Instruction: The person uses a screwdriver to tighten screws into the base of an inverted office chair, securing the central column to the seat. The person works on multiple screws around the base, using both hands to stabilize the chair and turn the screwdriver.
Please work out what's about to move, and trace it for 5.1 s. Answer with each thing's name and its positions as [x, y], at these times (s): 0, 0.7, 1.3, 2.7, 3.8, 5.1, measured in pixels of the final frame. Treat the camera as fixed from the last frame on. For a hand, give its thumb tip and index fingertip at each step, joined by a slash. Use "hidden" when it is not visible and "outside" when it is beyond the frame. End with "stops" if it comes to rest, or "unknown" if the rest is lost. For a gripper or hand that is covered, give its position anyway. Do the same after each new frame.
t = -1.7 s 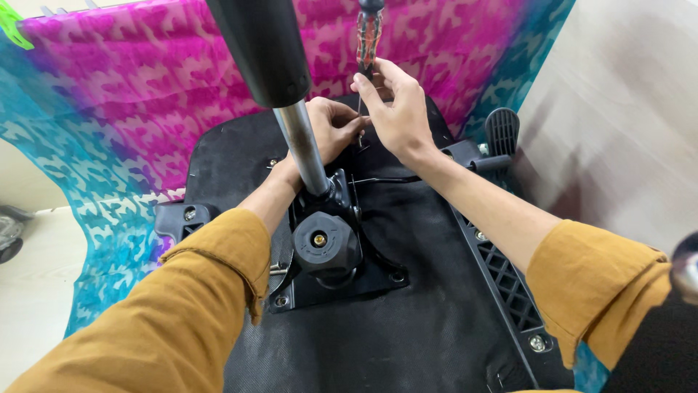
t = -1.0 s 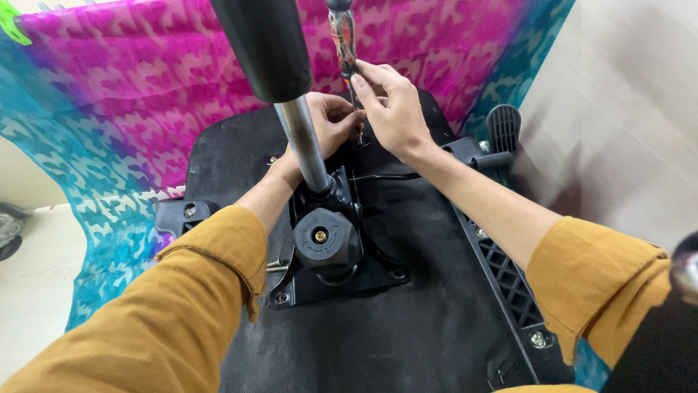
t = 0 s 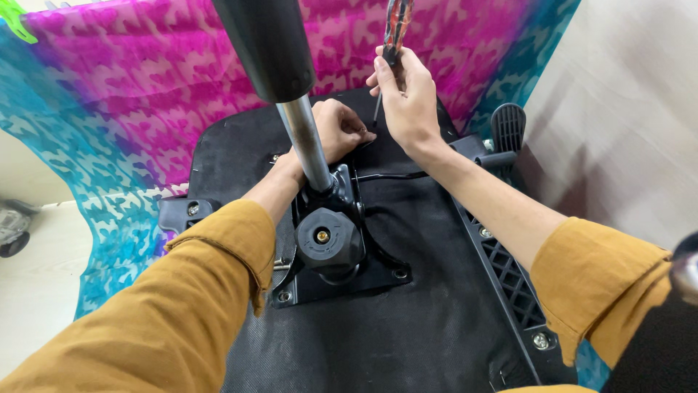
screwdriver with orange and black handle: [396, 31] [380, 33] [387, 32] [395, 25] [397, 128] [193, 140]
silver screw: [366, 139] hidden hidden hidden hidden [236, 279]
left hand: [371, 137]/[362, 134] [372, 133]/[358, 133] [371, 136]/[363, 132] [368, 112]/[352, 117] [267, 250]/[261, 232] [222, 238]/[234, 206]
right hand: [378, 59]/[374, 51] [371, 64]/[373, 54] [374, 62]/[373, 53] [377, 58]/[376, 53] [424, 112]/[416, 169] [205, 154]/[215, 180]

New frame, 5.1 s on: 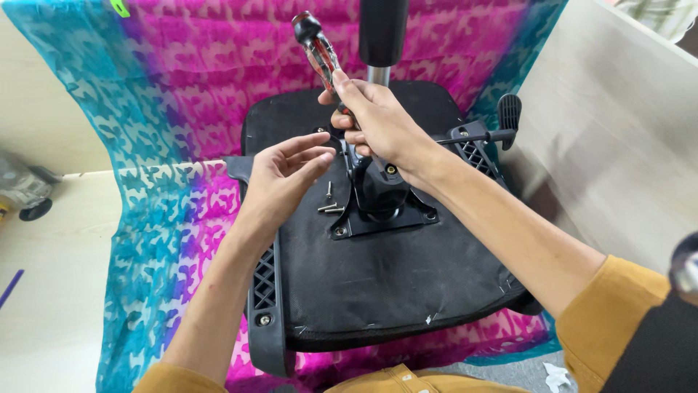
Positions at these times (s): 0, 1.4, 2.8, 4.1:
screwdriver with orange and black handle: [325, 63] [355, 56] [329, 67] [325, 69]
left hand: [330, 156]/[330, 135] [320, 163]/[306, 146] [335, 131]/[323, 130] [337, 109]/[333, 110]
right hand: [340, 75]/[326, 106] [334, 75]/[337, 60] [315, 89]/[322, 78] [331, 36]/[343, 64]

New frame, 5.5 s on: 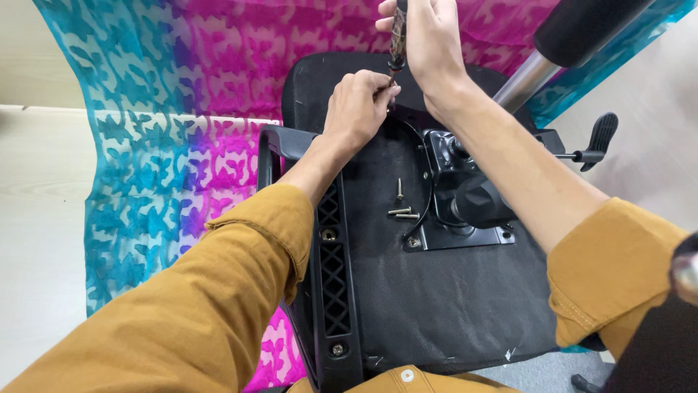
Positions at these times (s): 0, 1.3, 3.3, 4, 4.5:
screwdriver with orange and black handle: [398, 38] [418, 35] [419, 38] [415, 32] [409, 35]
left hand: [397, 84]/[393, 86] [393, 94]/[391, 89] [385, 110]/[383, 98] [392, 97]/[389, 92] [391, 97]/[388, 92]
right hand: outside/[396, 3] outside/[412, 18] [445, 8]/[438, 11] outside/[420, 12] outside/[410, 14]

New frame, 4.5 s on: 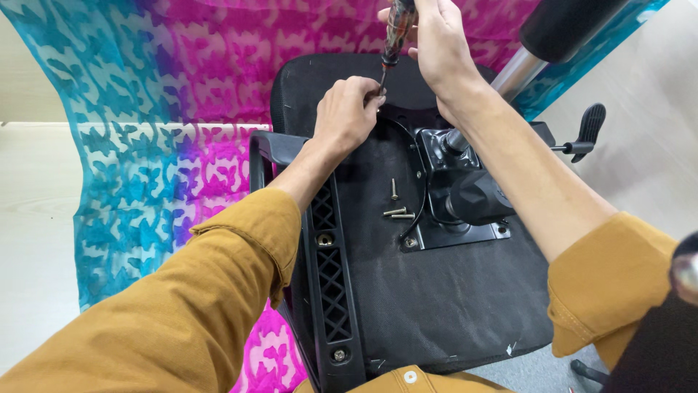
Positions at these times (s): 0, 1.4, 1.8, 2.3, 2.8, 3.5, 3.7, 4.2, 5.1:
screwdriver with orange and black handle: [397, 33] [400, 24] [399, 19] [400, 15] [398, 20] [401, 19] [402, 15] [405, 16] [411, 21]
right hand: outside/[397, 12] [394, 14]/[400, 6] [396, 9]/outside [384, 18]/outside [383, 20]/[400, 15] [394, 20]/[399, 2] [391, 22]/[398, 10] [389, 26]/[400, 19] [395, 29]/[410, 18]

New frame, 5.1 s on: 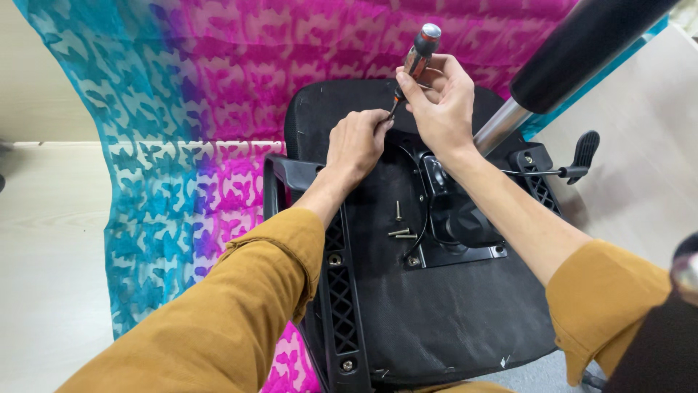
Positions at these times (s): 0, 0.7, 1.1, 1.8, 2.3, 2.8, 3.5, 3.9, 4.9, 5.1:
left hand: [391, 120]/[389, 120] [391, 120]/[390, 121] [384, 131]/[381, 125] [392, 122]/[388, 122] [387, 135]/[378, 118] [390, 120]/[386, 118] stops

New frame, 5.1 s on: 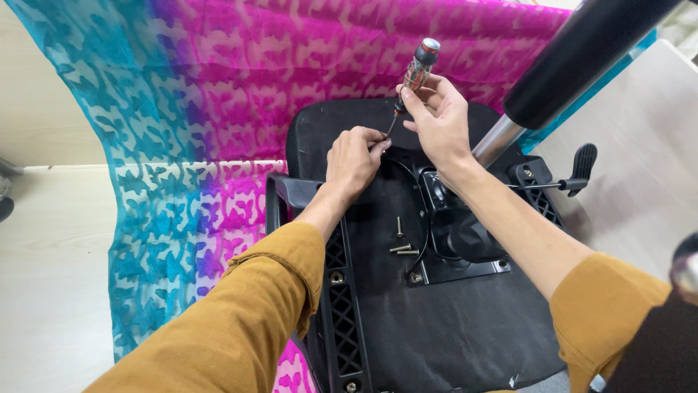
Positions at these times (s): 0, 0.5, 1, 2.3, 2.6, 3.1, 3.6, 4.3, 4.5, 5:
right hand: [405, 90]/[411, 79] [396, 98]/[407, 89] [392, 105]/[401, 92] [387, 106]/[395, 97] [394, 106]/[402, 88] [393, 108]/[404, 90] [395, 110]/[402, 89] [390, 109]/[395, 101] [405, 104]/[404, 90] [388, 111]/[392, 97]

